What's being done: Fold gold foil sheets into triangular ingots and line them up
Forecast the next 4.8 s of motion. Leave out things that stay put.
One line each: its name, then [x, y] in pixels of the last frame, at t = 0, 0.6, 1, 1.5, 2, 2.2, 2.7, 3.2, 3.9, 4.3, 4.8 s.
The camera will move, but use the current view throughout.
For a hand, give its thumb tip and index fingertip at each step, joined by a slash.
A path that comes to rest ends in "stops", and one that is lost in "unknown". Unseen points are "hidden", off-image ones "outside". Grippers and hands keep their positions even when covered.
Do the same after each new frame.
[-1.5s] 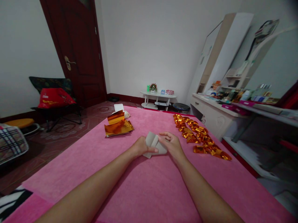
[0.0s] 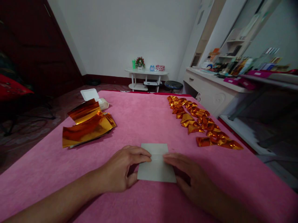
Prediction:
gold foil sheet with grey backing: [156, 162] [156, 153] [156, 154] [154, 154] [153, 154] [149, 137] [151, 135] [151, 138] [153, 136] [154, 137] [156, 136]
left hand: [137, 174]/[155, 163] [149, 154]/[147, 165] [145, 159]/[144, 158] [144, 157]/[145, 142] unknown
right hand: [179, 175]/[165, 162] [169, 158]/[167, 162] [171, 158]/[170, 162] [170, 157]/[169, 150] [165, 155]/[169, 157] [159, 142]/[164, 142] [162, 139]/[161, 137] [162, 141]/[162, 136] [165, 140]/[166, 144] [166, 140]/[171, 147] [168, 138]/[173, 144]

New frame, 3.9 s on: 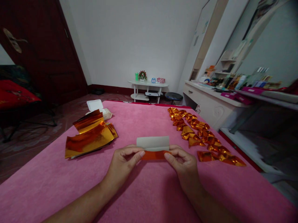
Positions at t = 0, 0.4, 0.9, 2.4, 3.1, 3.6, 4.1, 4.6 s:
left hand: [145, 152]/[147, 154] [146, 154]/[148, 156] [145, 153]/[145, 154] [144, 153]/[142, 157] [145, 153]/[142, 158] [143, 156]/[143, 152] [144, 157]/[149, 154] [153, 161]/[153, 160]
right hand: [166, 154]/[167, 158] [167, 153]/[172, 161] [169, 152]/[174, 158] [169, 152]/[174, 147] [169, 152]/[173, 148] [163, 155]/[167, 149] [165, 157]/[163, 155] [164, 157]/[160, 159]

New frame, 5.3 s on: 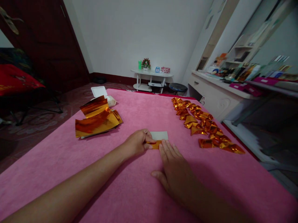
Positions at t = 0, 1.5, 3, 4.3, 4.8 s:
gold foil sheet with grey backing: [158, 140] [149, 137] [161, 139] [153, 139] [155, 140]
left hand: [152, 147]/[157, 145] [172, 133]/[174, 127] [152, 128]/[149, 119] [181, 128]/[172, 116] [151, 129]/[148, 117]
right hand: [153, 171]/[158, 146] [160, 169]/[164, 145] [134, 164]/[150, 132] [160, 164]/[163, 141] [149, 166]/[160, 137]

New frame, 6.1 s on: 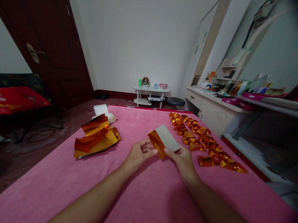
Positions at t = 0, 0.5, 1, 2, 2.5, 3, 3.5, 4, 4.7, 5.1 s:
gold foil sheet with grey backing: [163, 141] [157, 144] [160, 155] [159, 138] [157, 141] [157, 145] [155, 145] [160, 143] [155, 150] [154, 137]
left hand: [158, 151]/[156, 143] [156, 148]/[159, 146] [157, 150]/[155, 148] [153, 144]/[148, 156] [148, 141]/[152, 144] [152, 145]/[154, 148] [150, 143]/[152, 147] [155, 148]/[153, 139] [142, 137]/[148, 133] [149, 142]/[152, 139]
right hand: [166, 148]/[165, 143] [163, 151]/[162, 152] [169, 146]/[167, 150] [171, 145]/[170, 151] [168, 147]/[166, 148] [167, 148]/[166, 140] [168, 147]/[167, 141] [169, 148]/[168, 144] [168, 151]/[161, 146] [162, 157]/[163, 137]

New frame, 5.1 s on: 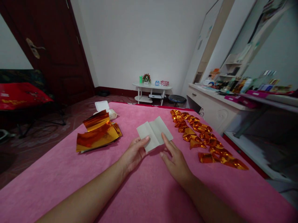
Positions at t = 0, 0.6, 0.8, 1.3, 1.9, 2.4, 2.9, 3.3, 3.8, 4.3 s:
gold foil sheet with grey backing: [155, 133] [149, 140] [151, 142] [155, 159] [158, 145] [160, 151] [155, 148] [155, 148] [157, 150] [153, 141]
left hand: [150, 138]/[153, 135] [151, 140]/[150, 134] [153, 141]/[151, 135] [156, 159]/[157, 157] [153, 143]/[153, 142] [156, 148]/[156, 145] [150, 139]/[151, 143] [150, 140]/[144, 131] [151, 144]/[155, 143] [149, 141]/[148, 139]
right hand: [163, 153]/[164, 133] [162, 150]/[169, 137] [162, 149]/[165, 139] [163, 150]/[162, 150] [166, 148]/[167, 139] [169, 143]/[170, 151] [166, 147]/[169, 137] [166, 147]/[169, 136] [167, 145]/[166, 142] [168, 149]/[166, 137]

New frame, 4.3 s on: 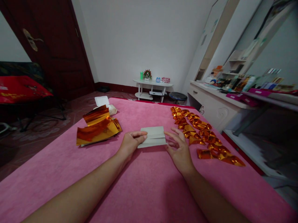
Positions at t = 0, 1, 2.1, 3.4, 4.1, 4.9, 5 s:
gold foil sheet with grey backing: [152, 137] [159, 137] [147, 151] stops
left hand: [149, 137]/[147, 134] [155, 142]/[154, 136] [140, 151]/[141, 142] [145, 157]/[146, 160] [145, 143]/[144, 133] [143, 172]/[151, 166] [143, 170]/[151, 166]
right hand: [167, 145]/[165, 133] [167, 140]/[169, 146] [159, 151]/[159, 143] [160, 155]/[155, 154] [156, 171]/[149, 171] [160, 168]/[151, 165] [160, 165]/[152, 165]

